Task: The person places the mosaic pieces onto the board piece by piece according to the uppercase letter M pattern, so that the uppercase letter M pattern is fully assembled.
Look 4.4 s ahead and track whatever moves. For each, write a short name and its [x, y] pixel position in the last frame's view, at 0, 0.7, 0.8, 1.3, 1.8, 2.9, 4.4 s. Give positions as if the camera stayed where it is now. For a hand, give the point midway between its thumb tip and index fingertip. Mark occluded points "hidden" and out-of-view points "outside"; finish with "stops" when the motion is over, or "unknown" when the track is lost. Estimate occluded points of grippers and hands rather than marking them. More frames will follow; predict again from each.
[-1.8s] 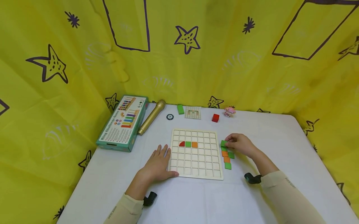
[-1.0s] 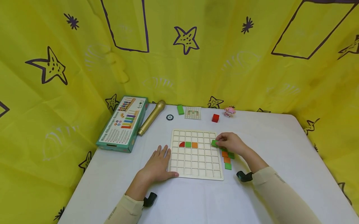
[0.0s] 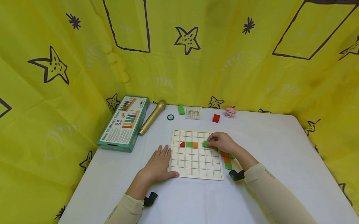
right hand: [210, 143] [206, 144] [206, 144] [205, 145] [205, 145] [205, 145] [225, 140]

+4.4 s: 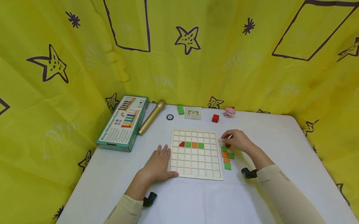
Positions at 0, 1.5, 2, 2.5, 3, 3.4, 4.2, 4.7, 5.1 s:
red quarter-circle tile: [228, 146] [228, 145] [229, 144] [230, 142] [229, 141] [227, 141] [220, 142] [215, 143] [214, 143]
right hand: [225, 140] [231, 146] [232, 146] [232, 144] [231, 143] [230, 142] [223, 142] [219, 143] [216, 143]

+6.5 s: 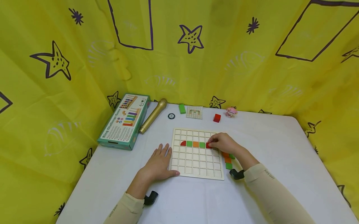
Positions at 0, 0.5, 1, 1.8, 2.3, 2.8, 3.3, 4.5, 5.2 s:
right hand: [211, 145] [212, 146] [212, 146] [212, 145] [221, 142] [225, 144] [227, 146] [228, 149] [228, 146]

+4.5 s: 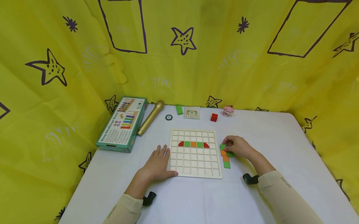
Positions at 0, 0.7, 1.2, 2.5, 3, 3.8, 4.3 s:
green square tile: [223, 147] [221, 145] [215, 145] [199, 147] [190, 147] [182, 149] [180, 150]
right hand: [226, 147] [225, 144] [218, 144] [203, 146] [194, 146] [186, 147] [184, 148]

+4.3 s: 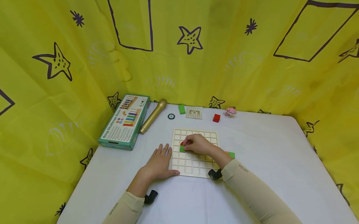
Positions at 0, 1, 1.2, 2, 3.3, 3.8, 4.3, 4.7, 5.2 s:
right hand: [186, 148] [186, 149] [186, 149] [186, 149] [203, 147] [214, 147] [222, 149] [229, 151] [234, 154]

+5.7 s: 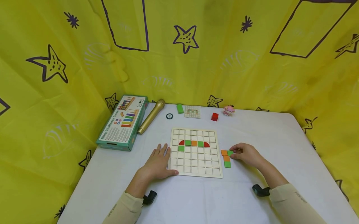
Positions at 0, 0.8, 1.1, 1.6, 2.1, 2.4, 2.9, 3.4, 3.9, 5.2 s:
green square tile: [230, 153] [231, 151] [226, 148] [217, 147] [211, 147] [208, 147] [203, 148] [199, 149] [195, 149] [193, 150]
right hand: [233, 155] [234, 151] [229, 148] [220, 146] [214, 147] [211, 147] [207, 147] [202, 148] [199, 148] [197, 150]

